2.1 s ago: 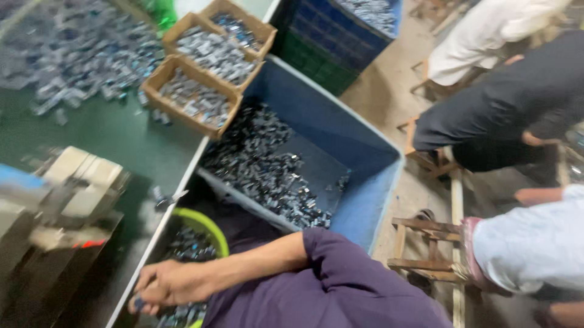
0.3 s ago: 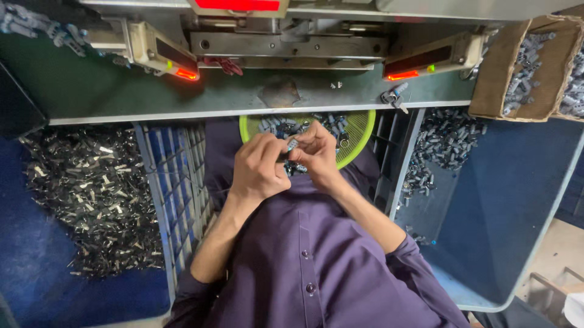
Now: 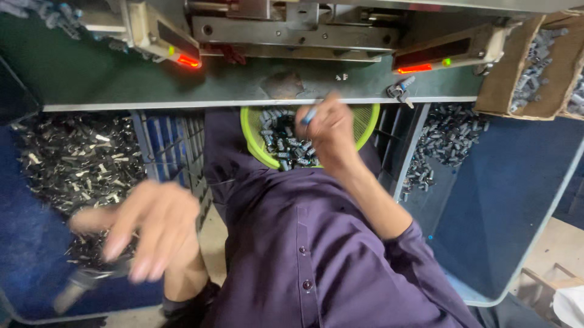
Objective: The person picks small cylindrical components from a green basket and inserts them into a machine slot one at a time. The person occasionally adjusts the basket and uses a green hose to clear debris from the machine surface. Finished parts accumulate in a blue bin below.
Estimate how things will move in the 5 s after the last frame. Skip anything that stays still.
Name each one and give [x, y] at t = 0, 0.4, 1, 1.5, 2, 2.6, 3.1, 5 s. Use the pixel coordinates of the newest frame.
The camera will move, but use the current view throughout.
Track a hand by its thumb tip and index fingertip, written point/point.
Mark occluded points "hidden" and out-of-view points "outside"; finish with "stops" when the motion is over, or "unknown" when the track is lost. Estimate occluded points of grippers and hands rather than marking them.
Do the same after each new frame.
grey lock cylinder with blue tip: hidden hidden [289, 127] [314, 138] [332, 125] [353, 134] hidden hidden
left hand: [157, 244]/[161, 228] [287, 135]/[287, 128] [289, 127]/[298, 119] [306, 144]/[302, 135] [296, 167]/[296, 145] [289, 152]/[288, 146] [301, 152]/[305, 139] [294, 109]/[296, 100]
right hand: [310, 117]/[324, 111] [327, 8]/[319, 6] [322, 128]/[319, 126] [320, 138]/[320, 129] [345, 117]/[336, 118] [358, 133]/[366, 130] [389, 137]/[401, 126] [336, 42]/[322, 24]

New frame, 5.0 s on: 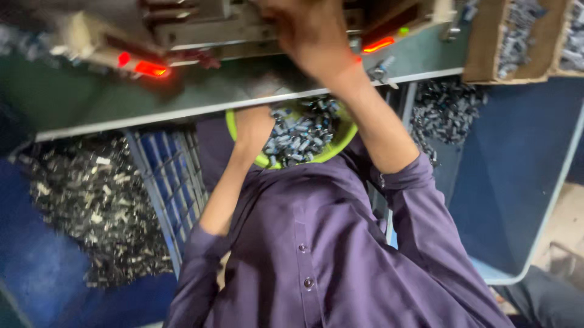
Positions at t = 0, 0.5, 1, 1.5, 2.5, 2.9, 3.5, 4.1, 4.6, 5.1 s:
green plastic basket: [292, 130] [292, 130] [292, 130] [292, 130] [278, 135] [269, 133] stops
grey lock cylinder with blue tip: hidden [294, 132] [265, 161] [286, 131] [460, 104] hidden hidden hidden hidden hidden
grey lock cylinder with blue tip: hidden hidden hidden hidden hidden hidden hidden [293, 135] [295, 141] [314, 129]
small black-headed keys: hidden [278, 138] [246, 180] hidden hidden hidden hidden hidden hidden hidden
small black-headed keys: hidden hidden hidden hidden hidden hidden hidden hidden [278, 144] [269, 173]
left hand: [274, 106]/[274, 96] [283, 140]/[282, 137] [261, 167]/[249, 171] [144, 199]/[135, 216] [213, 153]/[213, 151] [204, 144]/[204, 140] [220, 149]/[192, 142] [287, 146]/[281, 131] [285, 145]/[283, 135] [264, 171]/[261, 165]
right hand: [290, 29]/[269, 12] [294, 133]/[300, 122] [268, 155]/[284, 140] [285, 140]/[289, 115] [458, 102]/[473, 105] [482, 96]/[514, 103] [316, 137]/[318, 120] [308, 137]/[297, 125] [303, 138]/[303, 134] [308, 133]/[319, 123]

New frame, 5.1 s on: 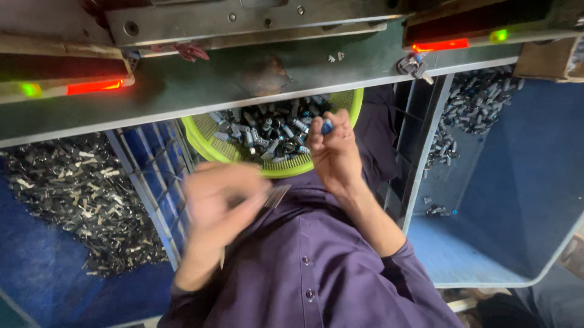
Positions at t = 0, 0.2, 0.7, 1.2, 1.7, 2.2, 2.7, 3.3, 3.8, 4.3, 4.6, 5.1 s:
grey lock cylinder with blue tip: hidden hidden [300, 127] [302, 133] [304, 141] [303, 76] hidden hidden hidden hidden hidden hidden
grey lock cylinder with blue tip: hidden hidden hidden hidden hidden hidden hidden [286, 136] [306, 81] outside hidden hidden
small black-headed keys: [274, 196] [75, 287] hidden hidden hidden hidden hidden hidden hidden hidden hidden hidden
left hand: [268, 193]/[265, 186] [187, 271]/[193, 254] [295, 147]/[302, 137] [271, 133]/[269, 128] [292, 149]/[287, 143] [252, 138]/[260, 143] [251, 148]/[261, 155] [270, 145]/[268, 139] [200, 190]/[234, 179] [270, 154]/[267, 144] [257, 144]/[254, 133] [276, 150]/[271, 144]
right hand: [319, 132]/[332, 119] [331, 113]/[348, 103] unknown

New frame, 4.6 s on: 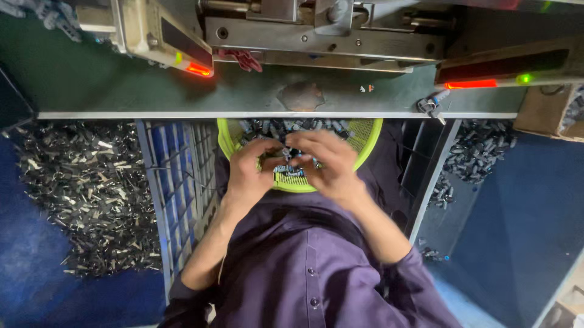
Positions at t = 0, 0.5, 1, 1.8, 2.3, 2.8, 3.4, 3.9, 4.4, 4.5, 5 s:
grey lock cylinder with blue tip: [286, 153] [306, 157] [325, 134] [343, 136] outside hidden hidden hidden hidden hidden hidden
grey lock cylinder with blue tip: hidden hidden hidden hidden hidden hidden [317, 157] [296, 158] [348, 117] [361, 91] hidden
left hand: [278, 157]/[278, 146] [298, 164]/[294, 158] [275, 156]/[276, 152] [290, 170]/[285, 164] [280, 159]/[279, 152] [295, 163]/[292, 156] [305, 167]/[304, 158] [282, 162]/[282, 155] [168, 188]/[196, 193] [214, 190]/[245, 185] [289, 178]/[284, 165]
right hand: [309, 158]/[296, 141] [314, 154]/[320, 148] [328, 134]/[335, 127] [350, 145]/[358, 132] outside unknown

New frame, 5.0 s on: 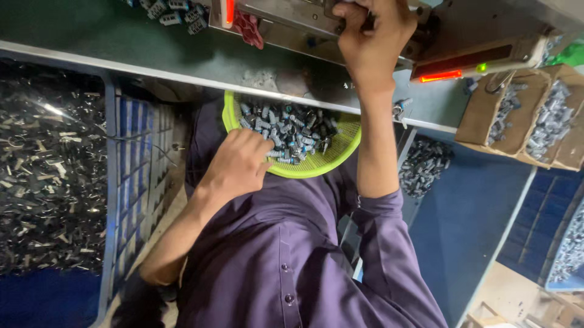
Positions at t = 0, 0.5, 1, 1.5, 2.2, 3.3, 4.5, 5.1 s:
grey lock cylinder with blue tip: hidden hidden [289, 130] [294, 143] hidden hidden hidden hidden
left hand: [269, 164]/[266, 150] [254, 167]/[250, 163] [270, 170]/[264, 150] [283, 143]/[279, 139] [272, 136]/[284, 132] [278, 131]/[282, 122] [268, 134]/[268, 130] [270, 136]/[260, 146]
right hand: outside/[356, 1] [278, 127]/[274, 109] [289, 135]/[287, 125] [289, 148]/[298, 141] [370, 10]/outside [299, 138]/[288, 129] [340, 92]/[361, 85] [320, 98]/[311, 86]

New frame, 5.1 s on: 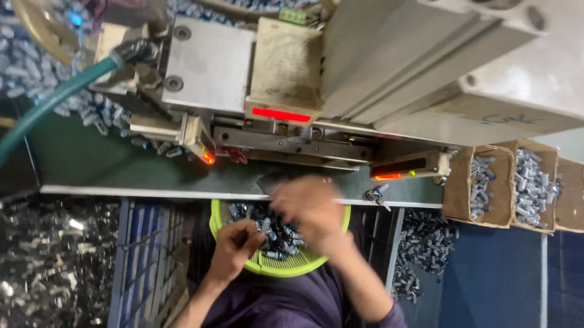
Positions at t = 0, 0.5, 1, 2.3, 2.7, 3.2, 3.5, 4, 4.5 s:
grey lock cylinder with blue tip: [265, 225] [269, 230] [320, 197] hidden hidden hidden hidden hidden hidden
grey lock cylinder with blue tip: hidden hidden hidden [289, 233] [288, 226] [319, 123] [311, 124] hidden hidden
left hand: [262, 234]/[253, 245] [269, 233]/[271, 225] [268, 227]/[271, 224] [267, 240]/[269, 225] [275, 236]/[271, 226] [277, 237]/[281, 228] [282, 241]/[278, 238] [269, 243]/[263, 238] [267, 240]/[258, 228]
right hand: [294, 205]/[283, 198] [283, 235]/[277, 234] [322, 194]/[328, 192] [289, 238]/[284, 234] [288, 227]/[301, 215] [325, 128]/[327, 129] [316, 126]/[322, 126] [275, 232]/[271, 226] [285, 234]/[290, 226]

